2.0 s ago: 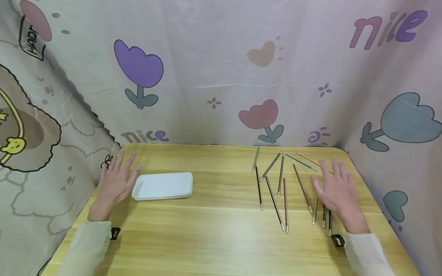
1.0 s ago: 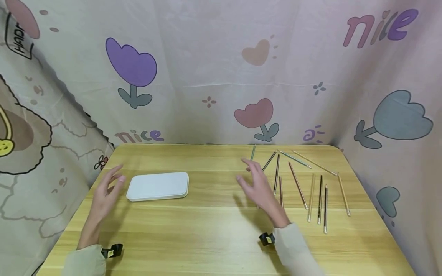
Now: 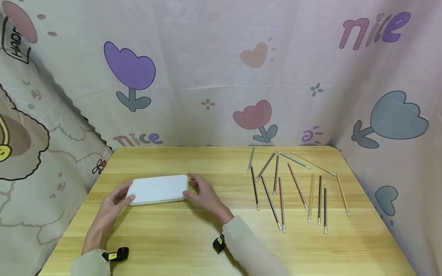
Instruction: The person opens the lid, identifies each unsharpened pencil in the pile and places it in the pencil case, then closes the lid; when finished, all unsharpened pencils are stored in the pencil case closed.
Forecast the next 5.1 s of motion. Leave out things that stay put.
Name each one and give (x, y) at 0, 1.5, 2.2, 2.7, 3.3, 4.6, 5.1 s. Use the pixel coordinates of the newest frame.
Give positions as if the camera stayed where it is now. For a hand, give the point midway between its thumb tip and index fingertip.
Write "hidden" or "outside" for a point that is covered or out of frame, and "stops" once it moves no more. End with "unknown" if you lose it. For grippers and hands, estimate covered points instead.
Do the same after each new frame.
white pencil case: (158, 189) (210, 186) (221, 186) stops
left hand: (124, 190) (185, 187) (199, 187) (201, 187) (202, 187) (198, 188) (193, 191)
right hand: (180, 185) (230, 186) (232, 187) (231, 189) (233, 187) (244, 158) (243, 163)

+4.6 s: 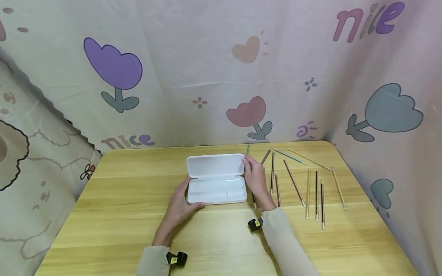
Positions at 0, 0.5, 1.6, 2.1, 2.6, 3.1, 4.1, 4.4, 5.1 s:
black striped pencil: (316, 195) (316, 195) (316, 195) (316, 195) (316, 195) (316, 197) (320, 191) (312, 183) (269, 184)
right hand: (239, 158) (239, 162) (239, 167) (263, 174) (306, 177) (315, 187) (320, 184) (310, 182) (271, 187)

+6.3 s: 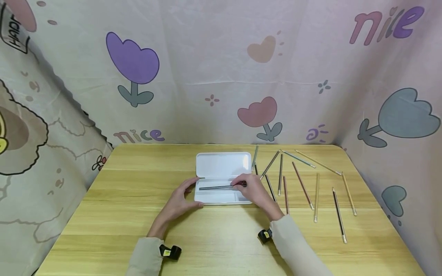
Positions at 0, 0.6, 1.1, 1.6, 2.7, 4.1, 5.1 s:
yellow pencil: (316, 198) (316, 198) (316, 198) hidden (319, 200) (303, 177) (266, 182)
right hand: (228, 188) (227, 188) (249, 183) (286, 176) (318, 190) (303, 179) (268, 186)

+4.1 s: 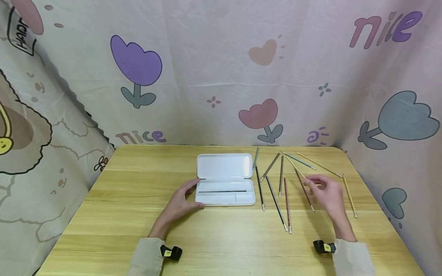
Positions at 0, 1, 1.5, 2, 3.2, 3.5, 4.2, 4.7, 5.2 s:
yellow pencil: (304, 178) (267, 183) (242, 183) (228, 188) stops
right hand: (304, 180) (269, 187) (249, 185) (235, 187) (247, 181) (262, 181) (294, 176) (300, 188) (302, 190)

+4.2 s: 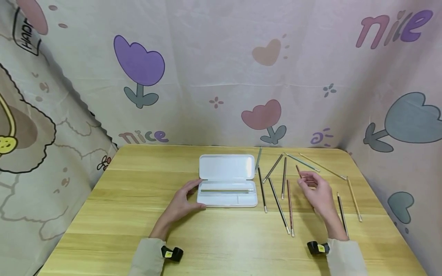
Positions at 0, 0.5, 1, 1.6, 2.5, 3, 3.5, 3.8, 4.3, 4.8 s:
red striped pencil: (305, 187) (307, 191) (307, 191) (301, 182) (260, 186) (239, 187) (228, 188) (227, 187) stops
right hand: (297, 178) (303, 190) (305, 192) (300, 183) (266, 189) (246, 188) (238, 188) (236, 188) (245, 186) (269, 185)

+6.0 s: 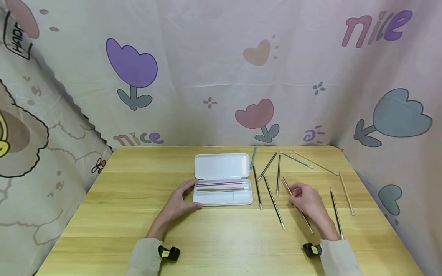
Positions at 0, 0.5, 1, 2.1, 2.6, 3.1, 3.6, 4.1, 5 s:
red striped pencil: (298, 205) (292, 195) (277, 190) (251, 188) (243, 186) (229, 185) (222, 187) stops
right hand: (288, 195) (283, 191) (272, 192) (254, 191) (249, 188) (238, 185) (230, 186) (244, 182) (276, 179)

